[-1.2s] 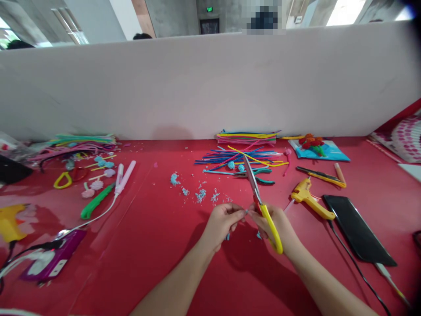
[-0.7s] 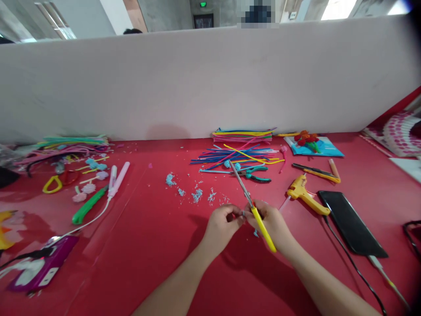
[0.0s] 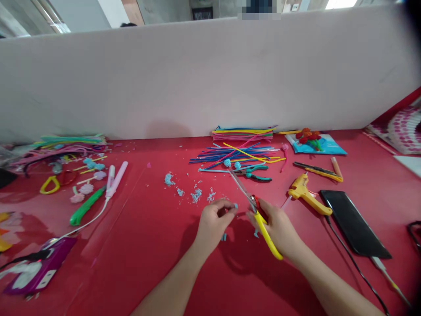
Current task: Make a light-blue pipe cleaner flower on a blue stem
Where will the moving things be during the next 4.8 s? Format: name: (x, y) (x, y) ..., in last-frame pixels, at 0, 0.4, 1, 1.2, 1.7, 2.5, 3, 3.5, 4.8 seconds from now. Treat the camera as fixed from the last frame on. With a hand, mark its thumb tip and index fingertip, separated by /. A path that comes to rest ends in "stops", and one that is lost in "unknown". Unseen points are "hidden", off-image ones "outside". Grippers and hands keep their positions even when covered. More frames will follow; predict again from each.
scissors with yellow and red handles: (255, 210) (255, 209) (252, 213) (251, 216) (250, 220) (250, 219) (252, 215) (263, 204) (247, 219)
short light-blue pipe cleaner piece: (236, 206) (242, 217) (228, 199) (223, 197) (221, 195) (220, 195) (224, 196) (246, 216) (218, 195)
left hand: (236, 210)/(237, 211) (239, 219)/(244, 220) (230, 201)/(228, 202) (225, 199)/(224, 201) (224, 199)/(221, 203) (223, 199)/(222, 202) (225, 199)/(225, 201) (246, 217)/(248, 222) (220, 200)/(219, 202)
right hand: (249, 215)/(255, 218) (248, 214)/(252, 217) (247, 218)/(255, 218) (248, 223)/(257, 221) (245, 225)/(255, 225) (245, 224)/(257, 227) (247, 219)/(257, 220) (247, 213)/(249, 218) (245, 222)/(256, 224)

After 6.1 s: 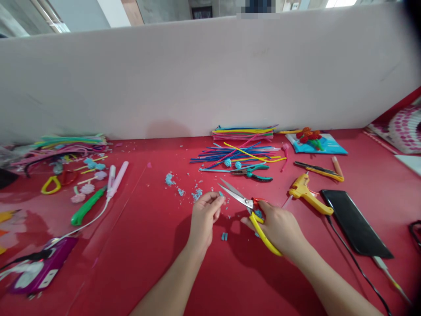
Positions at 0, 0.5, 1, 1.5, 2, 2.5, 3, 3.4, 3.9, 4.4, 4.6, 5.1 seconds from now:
scissors with yellow and red handles: (252, 210) (266, 206) (255, 210) (248, 218) (248, 218) (249, 217) (255, 210) (261, 206) (263, 205) (255, 212) (251, 217) (248, 219)
short light-blue pipe cleaner piece: (222, 195) (248, 214) (235, 203) (220, 193) (218, 193) (219, 194) (227, 196) (248, 217) (249, 215) (232, 201) (224, 197) (220, 194)
left hand: (224, 197)/(221, 201) (247, 217)/(249, 221) (237, 208)/(235, 208) (221, 200)/(221, 201) (222, 198)/(221, 200) (222, 197)/(221, 200) (229, 200)/(228, 202) (247, 220)/(248, 225) (248, 218)/(248, 222) (235, 205)/(233, 206) (226, 201)/(224, 201) (222, 200)/(220, 202)
right hand: (250, 215)/(260, 216) (249, 213)/(253, 219) (248, 218)/(258, 219) (245, 221)/(255, 222) (245, 222)/(257, 224) (245, 221)/(258, 226) (250, 213)/(257, 215) (251, 211)/(254, 213) (249, 213)/(252, 219) (248, 219)/(258, 219) (246, 222)/(258, 222) (245, 221)/(258, 224)

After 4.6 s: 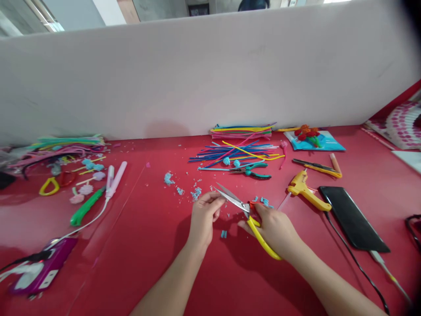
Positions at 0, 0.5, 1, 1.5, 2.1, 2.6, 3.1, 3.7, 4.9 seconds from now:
scissors with yellow and red handles: (249, 214) (247, 216) (248, 216) (251, 209) (257, 206) (267, 198) (267, 196) (262, 201) (254, 209)
short light-blue pipe cleaner piece: (223, 195) (219, 192) (218, 193) (220, 194) (245, 214) (253, 207) hidden hidden hidden
short light-blue pipe cleaner piece: (222, 233) (222, 233) (222, 233) (222, 233) (222, 233) (222, 233) (222, 233) (228, 227) (242, 215)
left hand: (224, 199)/(223, 199) (221, 198)/(219, 200) (221, 198)/(220, 199) (222, 197)/(220, 201) (244, 220)/(245, 221) (241, 210)/(240, 218) (228, 213)/(230, 214) (222, 228)/(226, 232) (243, 217)/(243, 219)
right hand: (245, 219)/(257, 220) (244, 219)/(257, 222) (243, 218)/(257, 222) (248, 214)/(259, 216) (249, 215)/(252, 218) (259, 207)/(260, 213) (271, 203)/(273, 206) (261, 205)/(267, 210) (247, 217)/(249, 218)

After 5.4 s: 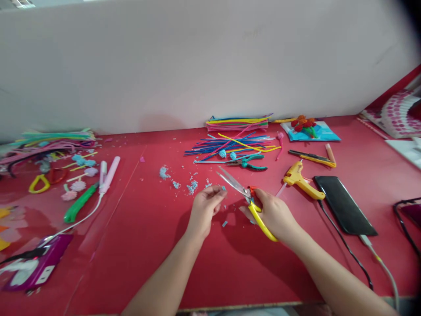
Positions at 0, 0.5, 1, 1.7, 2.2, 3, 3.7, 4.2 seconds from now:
scissors with yellow and red handles: (250, 200) (245, 207) (245, 206) (245, 204) (257, 193) (247, 203) stops
short light-blue pipe cleaner piece: (223, 189) (218, 185) (216, 186) (217, 186) (238, 200) (220, 188) (215, 184) (215, 184)
left hand: (227, 192)/(225, 194) (220, 189)/(219, 194) (220, 189)/(219, 191) (220, 188)/(220, 190) (237, 200)/(239, 205) (223, 190)/(222, 190) (218, 188)/(218, 190) (218, 187)/(218, 190)
right hand: (246, 207)/(253, 205) (241, 210)/(251, 209) (240, 210)/(252, 212) (243, 208)/(255, 212) (242, 200)/(244, 204) (243, 208)/(253, 206) (241, 209)/(253, 211) (241, 209)/(254, 212)

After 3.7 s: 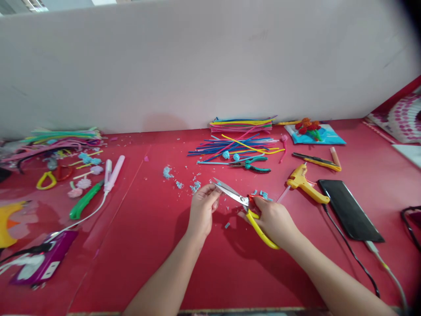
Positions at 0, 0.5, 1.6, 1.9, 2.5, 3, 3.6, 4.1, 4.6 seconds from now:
scissors with yellow and red handles: (248, 207) (248, 207) (260, 197) (261, 199) (254, 204) (249, 206) stops
short light-blue pipe cleaner piece: (219, 185) (219, 185) (242, 202) (246, 209) (243, 209) (221, 188) stops
left hand: (222, 189)/(221, 191) (222, 188)/(221, 191) (242, 204)/(243, 208) (246, 211)/(245, 216) (242, 211)/(245, 214) (223, 190)/(221, 192) stops
right hand: (244, 210)/(256, 213) (244, 210)/(257, 214) (246, 204)/(246, 207) (249, 207)/(251, 211) (248, 208)/(255, 211) (244, 211)/(256, 211) (241, 212)/(253, 214) (242, 211)/(254, 216) (245, 211)/(257, 216)

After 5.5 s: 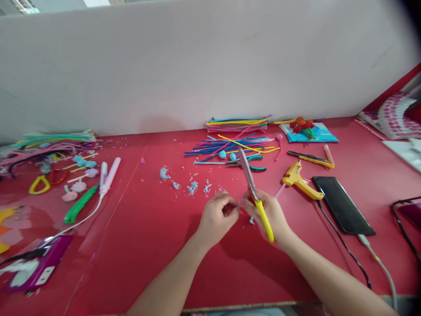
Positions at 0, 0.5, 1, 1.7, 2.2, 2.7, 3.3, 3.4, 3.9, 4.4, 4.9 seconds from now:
scissors with yellow and red handles: (255, 197) (255, 193) (252, 198) (243, 208) (243, 208) (244, 207) (252, 200) (251, 200) (257, 198) (249, 203) (255, 199)
short light-blue pipe cleaner piece: (238, 205) (239, 203) (233, 197) (213, 185) (213, 185) (214, 185) (240, 208) (239, 208) (241, 210) (228, 190) (242, 207)
left hand: (236, 209)/(239, 211) (236, 207)/(236, 209) (234, 200)/(233, 201) (215, 188)/(215, 190) (214, 188)/(215, 190) (215, 188)/(214, 191) (239, 211)/(242, 215) (239, 211)/(242, 215) (240, 211)/(241, 214) (230, 195)/(228, 196) (244, 210)/(244, 212)
right hand: (245, 202)/(249, 206) (245, 204)/(246, 207) (243, 205)/(250, 208) (237, 211)/(251, 214) (238, 211)/(252, 216) (241, 209)/(254, 215) (243, 205)/(246, 209) (244, 205)/(246, 210) (242, 208)/(245, 211) (242, 207)/(252, 210) (245, 204)/(247, 209)

